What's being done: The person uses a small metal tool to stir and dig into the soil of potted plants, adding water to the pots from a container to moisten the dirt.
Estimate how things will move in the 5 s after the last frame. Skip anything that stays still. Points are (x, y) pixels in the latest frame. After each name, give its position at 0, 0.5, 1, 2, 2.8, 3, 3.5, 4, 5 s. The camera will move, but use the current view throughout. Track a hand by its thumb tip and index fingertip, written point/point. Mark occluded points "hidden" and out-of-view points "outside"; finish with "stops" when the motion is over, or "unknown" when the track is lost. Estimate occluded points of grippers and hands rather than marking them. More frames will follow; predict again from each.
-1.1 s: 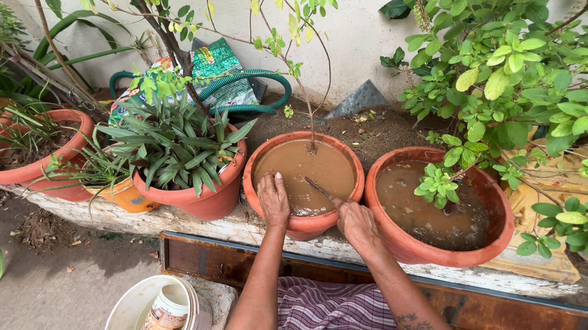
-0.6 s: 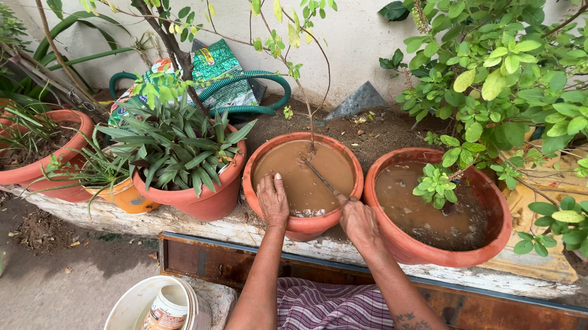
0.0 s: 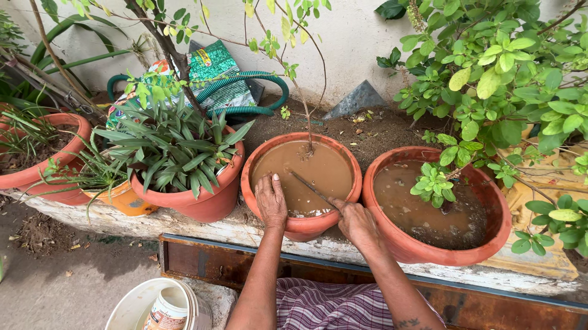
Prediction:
small metal knife: (315, 190) (329, 180) (328, 176) (327, 191) (325, 187) (336, 182) (340, 203) (333, 192) (342, 198)
right hand: (343, 212)/(330, 198) (351, 208)/(341, 188) (347, 203)/(338, 182) (355, 214)/(340, 197) (354, 212)/(339, 193) (358, 212)/(346, 188) (363, 228)/(353, 207) (354, 221)/(344, 201) (354, 219)/(346, 202)

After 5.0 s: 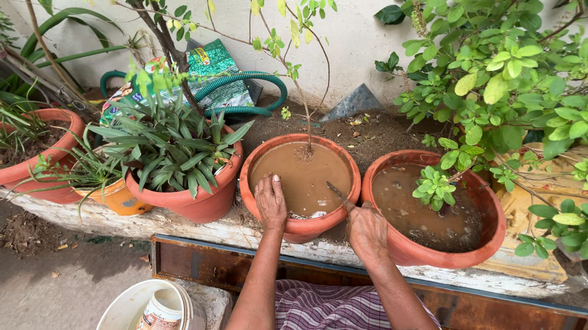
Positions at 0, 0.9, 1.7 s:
small metal knife: (343, 198) (340, 184) (344, 187)
right hand: (354, 220)/(346, 202) (357, 207)/(351, 193) (353, 210)/(348, 202)

